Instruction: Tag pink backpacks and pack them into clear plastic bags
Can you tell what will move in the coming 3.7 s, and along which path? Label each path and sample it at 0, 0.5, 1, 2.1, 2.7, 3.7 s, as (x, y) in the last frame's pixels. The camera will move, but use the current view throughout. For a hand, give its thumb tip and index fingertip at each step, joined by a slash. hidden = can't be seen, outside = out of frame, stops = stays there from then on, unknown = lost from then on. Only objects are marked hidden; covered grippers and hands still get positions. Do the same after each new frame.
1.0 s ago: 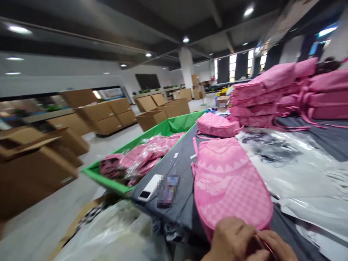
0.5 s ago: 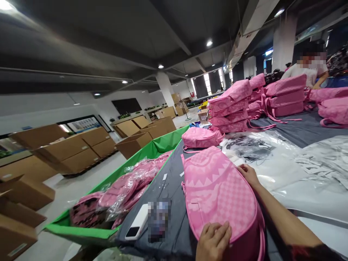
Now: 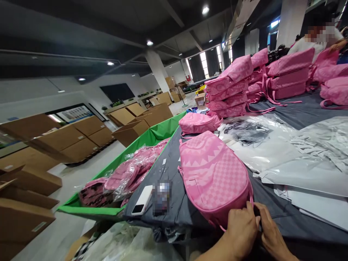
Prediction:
pink patterned backpack: (215, 176) (219, 169) (220, 170) (216, 172) (208, 174) (205, 172)
left hand: (257, 218)/(249, 204) (254, 197)/(250, 200) (247, 224)/(239, 221) (191, 193)/(195, 184) (191, 208)/(191, 212) (239, 236)/(241, 229)
right hand: (256, 218)/(251, 206) (254, 210)/(249, 205) (237, 226)/(237, 230) (239, 229)/(229, 226) (218, 217)/(218, 220) (312, 192)/(315, 198)

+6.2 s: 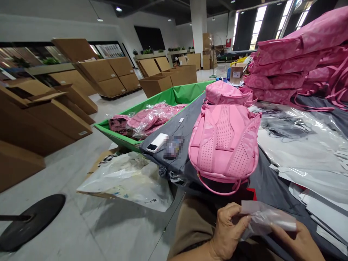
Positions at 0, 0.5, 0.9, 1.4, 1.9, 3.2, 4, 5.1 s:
small translucent plastic bag: (266, 219) (268, 234) (250, 223) (256, 220) (262, 217) (238, 207) (229, 209) (233, 212)
red and black hang tags: (246, 196) (246, 196) (232, 202) (232, 208) (229, 205) (233, 205) hidden hidden
left hand: (252, 217)/(252, 215) (204, 185)/(207, 189) (236, 201)/(227, 185) (225, 201)/(233, 193) (232, 200)/(230, 198) (225, 187)/(222, 184) unknown
right hand: (271, 224)/(264, 218) (257, 218)/(254, 219) (245, 213)/(237, 208) unknown

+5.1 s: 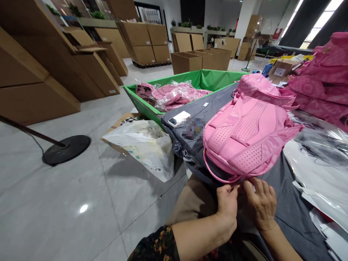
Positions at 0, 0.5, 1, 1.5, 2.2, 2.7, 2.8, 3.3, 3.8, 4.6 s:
small translucent plastic bag: (245, 214) (243, 213) (247, 212) (248, 209) (238, 208) (242, 210) (242, 210) (249, 212) (249, 213) (244, 215)
left hand: (244, 184)/(242, 188) (250, 192)/(249, 185) (247, 183)/(247, 180) (254, 191)/(248, 181) (238, 186)/(236, 185) (239, 188)/(240, 185) (242, 189)/(242, 186) (253, 192)/(245, 182) (246, 185)/(245, 182) (246, 185)/(241, 182)
right hand: (247, 184)/(244, 185) (248, 187)/(244, 186) (248, 182)/(247, 187) (257, 190)/(254, 188) outside outside outside (253, 187)/(254, 195) (250, 185)/(254, 191) (246, 186)/(242, 184)

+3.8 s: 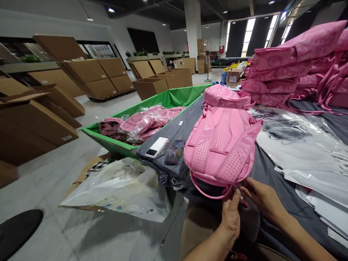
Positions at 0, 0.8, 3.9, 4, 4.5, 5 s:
pink patterned backpack: (222, 146) (222, 146) (228, 139) (227, 138) (231, 145) (232, 150)
left hand: (238, 190)/(237, 185) (238, 189)/(234, 187) (187, 121)/(191, 127) (185, 114)/(186, 123) (202, 95)/(198, 104) (223, 114)/(220, 119)
right hand: (242, 188)/(247, 192) (239, 189)/(236, 189) (198, 132)/(200, 136) (198, 124)/(196, 127) (216, 134)/(213, 137) unknown

